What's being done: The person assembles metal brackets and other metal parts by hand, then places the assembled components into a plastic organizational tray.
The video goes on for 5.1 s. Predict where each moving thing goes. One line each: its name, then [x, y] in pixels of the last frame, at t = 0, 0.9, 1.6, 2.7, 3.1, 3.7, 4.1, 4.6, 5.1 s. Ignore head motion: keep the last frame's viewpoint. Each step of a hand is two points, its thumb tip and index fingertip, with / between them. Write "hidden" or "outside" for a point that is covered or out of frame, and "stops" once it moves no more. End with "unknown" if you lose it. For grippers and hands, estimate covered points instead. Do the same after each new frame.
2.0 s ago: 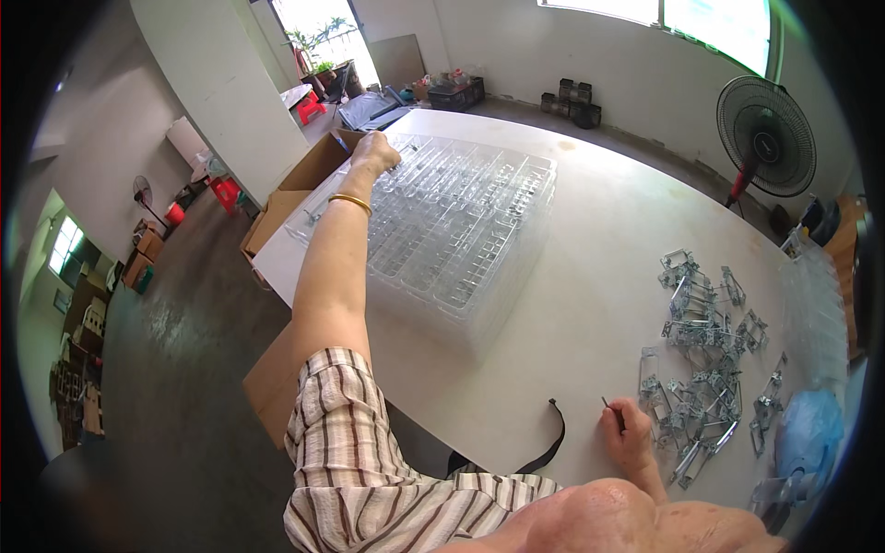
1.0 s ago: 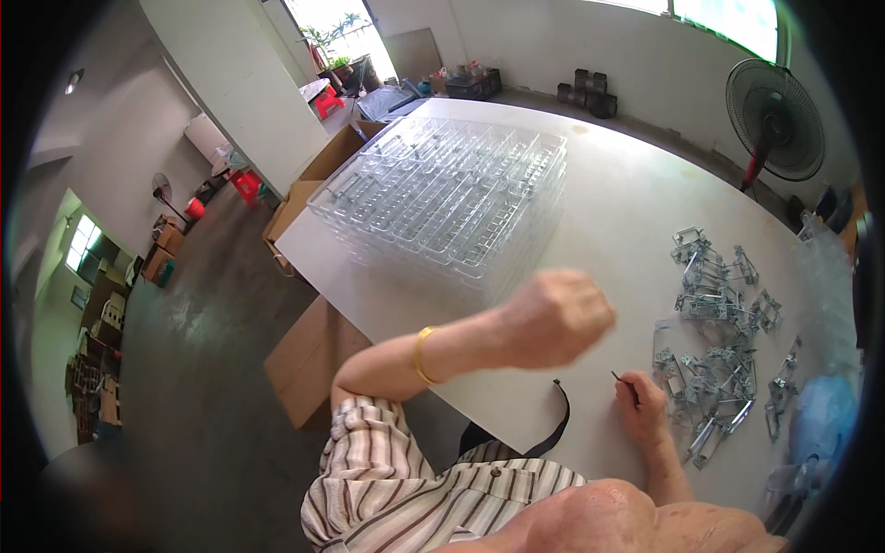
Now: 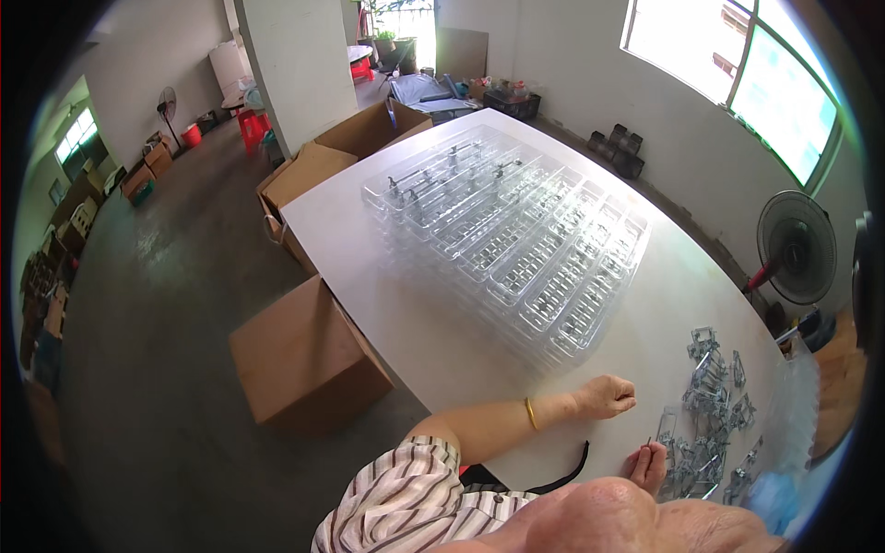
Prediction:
small dark metal pin: [649, 442] [601, 463] [577, 478] [579, 477] [589, 478] hidden hidden hidden [664, 446]
silver rectangular metal bracket: [666, 426] [666, 426] [659, 424] [634, 437] [643, 402] [651, 435] [648, 437] [643, 450] [644, 443]
left hand: [633, 402]/[628, 400] [613, 391]/[605, 394] [656, 406]/[668, 409] [626, 442]/[636, 430] [635, 408]/[633, 406] [643, 418]/[641, 426] [635, 421]/[636, 429] [633, 422]/[636, 438] [648, 427]/[631, 448]
right hand: [645, 448]/[643, 449] [604, 470]/[611, 467] [579, 487]/[588, 487] [582, 485]/[591, 486] [590, 484]/[598, 483] [665, 456]/[663, 453] [658, 450]/[658, 448] [656, 465]/[660, 462] [660, 453]/[666, 451]

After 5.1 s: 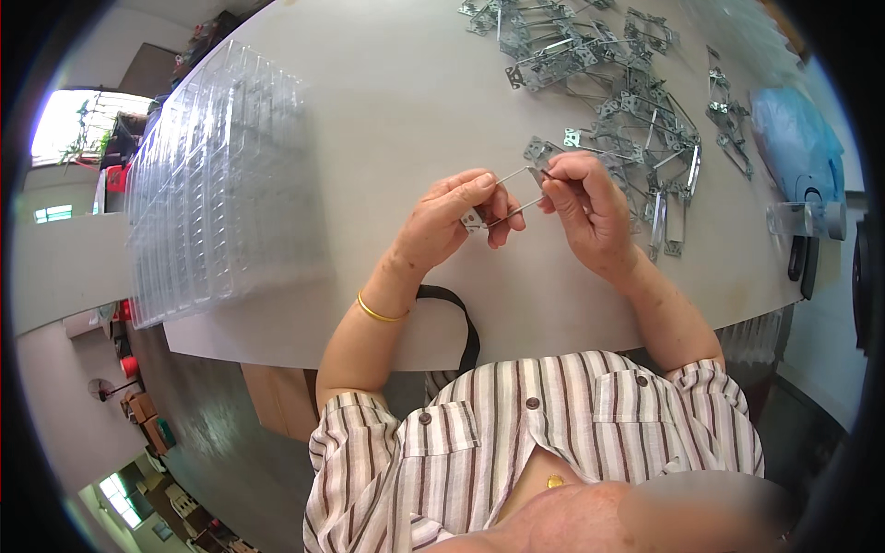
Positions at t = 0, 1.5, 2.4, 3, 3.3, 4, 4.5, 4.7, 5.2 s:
small dark metal pin: [545, 174] [541, 192] [533, 189] [542, 210] [551, 224] [528, 191] [531, 190] [531, 193] [548, 236]
silver rectangular metal bracket: [506, 198] [504, 207] [503, 202] [514, 229] [513, 240] [484, 194] [489, 200] [497, 206] [508, 234]
left hand: [490, 176]/[498, 216] [483, 201]/[500, 229] [487, 209]/[497, 225] [503, 236]/[504, 248] [502, 248]/[502, 258] [466, 192]/[482, 214] [476, 209]/[487, 225] [480, 215]/[489, 233] [492, 240]/[491, 258]
right hand: [549, 186]/[555, 179] [553, 197]/[547, 207] [545, 202]/[538, 181] [544, 196]/[536, 211] [549, 192]/[546, 205] [540, 195]/[531, 201] [543, 195]/[532, 190] [543, 191]/[529, 192] [538, 203]/[535, 221]

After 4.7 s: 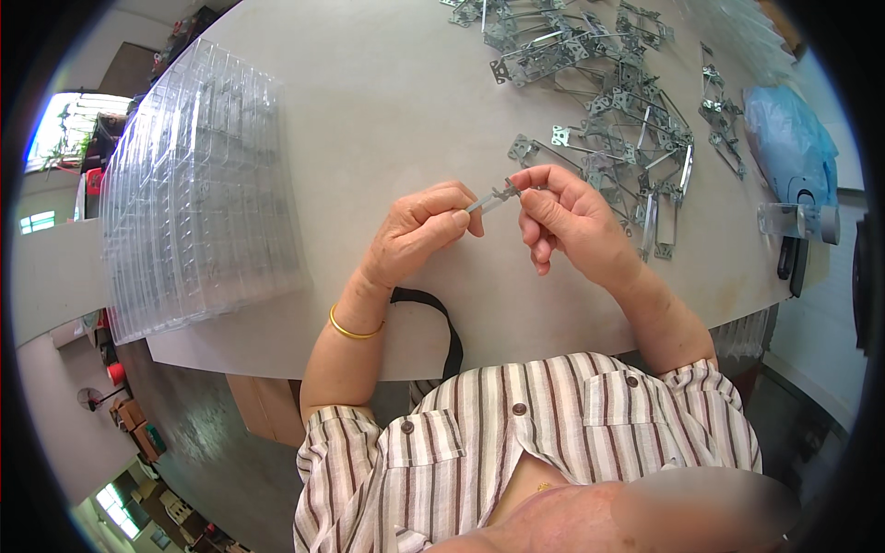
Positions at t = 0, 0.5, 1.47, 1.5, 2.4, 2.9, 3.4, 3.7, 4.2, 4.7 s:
small dark metal pin: [516, 191] [534, 236] [512, 201] [512, 201] [517, 196] [518, 183] [508, 193] [506, 200] stops
silver rectangular metal bracket: [480, 205] [492, 234] [479, 205] [481, 205] [478, 215] [474, 202] [461, 207] [477, 206] stops
left hand: [462, 215]/[472, 233] [475, 242]/[475, 260] [466, 213]/[473, 229] [467, 215]/[474, 230] [458, 207]/[481, 199] [469, 238]/[486, 177] [459, 194]/[492, 205] [469, 197]/[498, 211] [475, 203]/[492, 211] [479, 207]/[496, 208]
right hand: [529, 189]/[514, 189] [524, 202]/[520, 220] [521, 210]/[517, 214] [521, 210]/[517, 215] [526, 205]/[524, 200] [531, 191]/[522, 196] [524, 205]/[514, 210] [522, 210]/[511, 215] [520, 214]/[513, 224] [522, 214]/[515, 199]

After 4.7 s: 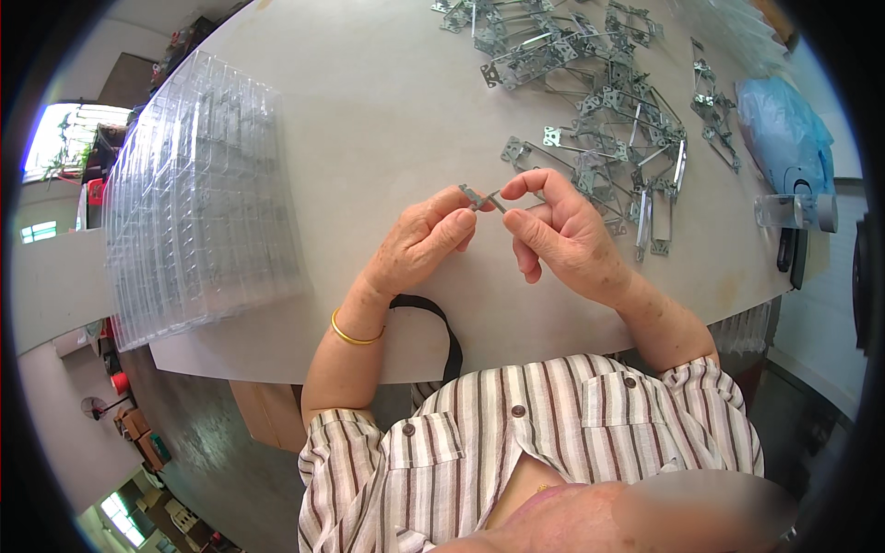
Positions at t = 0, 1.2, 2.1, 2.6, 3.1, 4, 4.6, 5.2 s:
small dark metal pin: [498, 205] [533, 208] [497, 199] [513, 209] [511, 197] [490, 210] [520, 185] [522, 185]
silver rectangular metal bracket: [474, 205] [475, 209] [479, 211] [495, 239] [470, 207] [477, 211] [465, 199] [472, 203]
left hand: [472, 210]/[490, 210] [472, 217]/[490, 222] [472, 217]/[490, 225] [486, 249]/[491, 250] [464, 207]/[483, 222] [473, 220]/[482, 230] [462, 211]/[484, 200] [489, 228]/[485, 180]
right hand: [515, 215]/[507, 200] [535, 178]/[525, 185] [513, 205]/[504, 207] [514, 205]/[517, 222] [518, 206]/[516, 218] [504, 224]/[497, 206] [524, 193]/[517, 193] [518, 203]/[525, 195]

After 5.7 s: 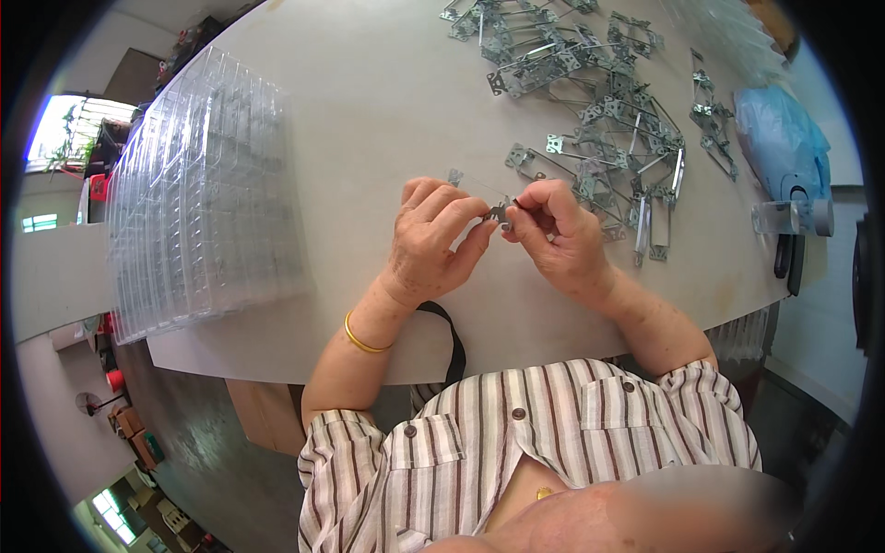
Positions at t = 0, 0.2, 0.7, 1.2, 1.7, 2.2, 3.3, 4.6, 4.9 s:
small dark metal pin: [517, 203] [522, 195] [530, 190] hidden hidden hidden hidden [543, 187] hidden
silver rectangular metal bracket: [474, 198] [482, 193] [515, 194] [517, 194] [503, 125] [152, 143] [132, 188] [129, 209] [129, 209]
left hand: [487, 224]/[483, 209] [480, 217]/[480, 211] [486, 222]/[493, 213] [500, 228]/[505, 215] [477, 179]/[477, 173] [153, 198]/[152, 188] [132, 201]/[132, 201] [65, 225]/[64, 222] [365, 376]/[357, 357]
right hand: [514, 215]/[526, 205] [517, 210]/[527, 202] [525, 199]/[534, 192] [526, 206]/[531, 195] [535, 182]/[536, 177] [520, 189]/[525, 184] [528, 192]/[532, 190] [531, 188]/[531, 186] [533, 180]/[526, 180]

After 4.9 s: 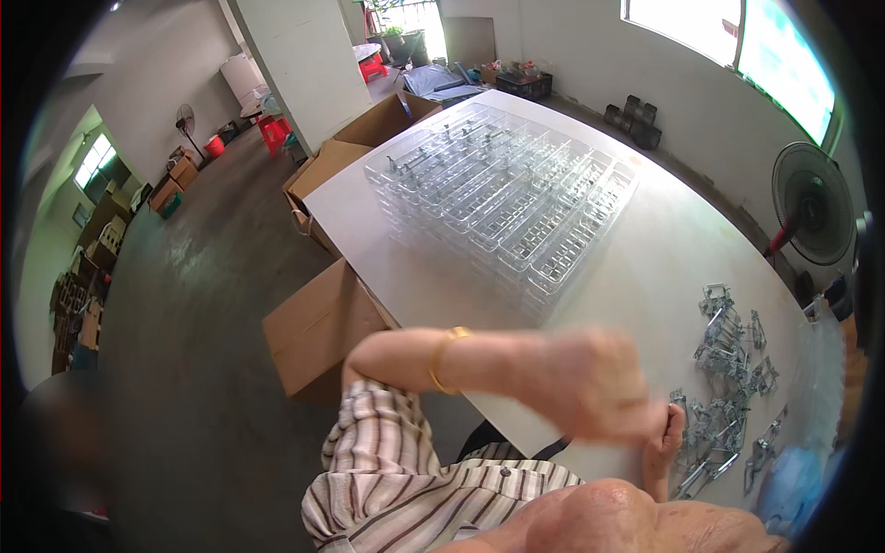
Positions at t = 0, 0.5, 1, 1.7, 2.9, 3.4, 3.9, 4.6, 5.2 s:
small dark metal pin: hidden hidden hidden [618, 436] [645, 423] hidden hidden [669, 398] [666, 395]
silver rectangular metal bracket: [684, 412] [684, 412] [684, 412] [684, 412] [681, 374] [670, 389] [660, 395] [663, 392] [651, 400]
left hand: [627, 411]/[642, 399] [657, 427]/[657, 420] [633, 403]/[635, 402] [633, 395]/[637, 395] [657, 352]/[658, 359] [648, 377]/[648, 379] [655, 384]/[643, 399] [651, 383]/[637, 402] [641, 407]/[630, 408]
right hand: [664, 412]/[661, 408] [675, 417]/[671, 414] [666, 423]/[664, 420] [614, 437]/[625, 432] [636, 430]/[647, 423] [678, 404]/[683, 403] [664, 401]/[670, 399] [665, 407]/[667, 406] [670, 402]/[662, 400]

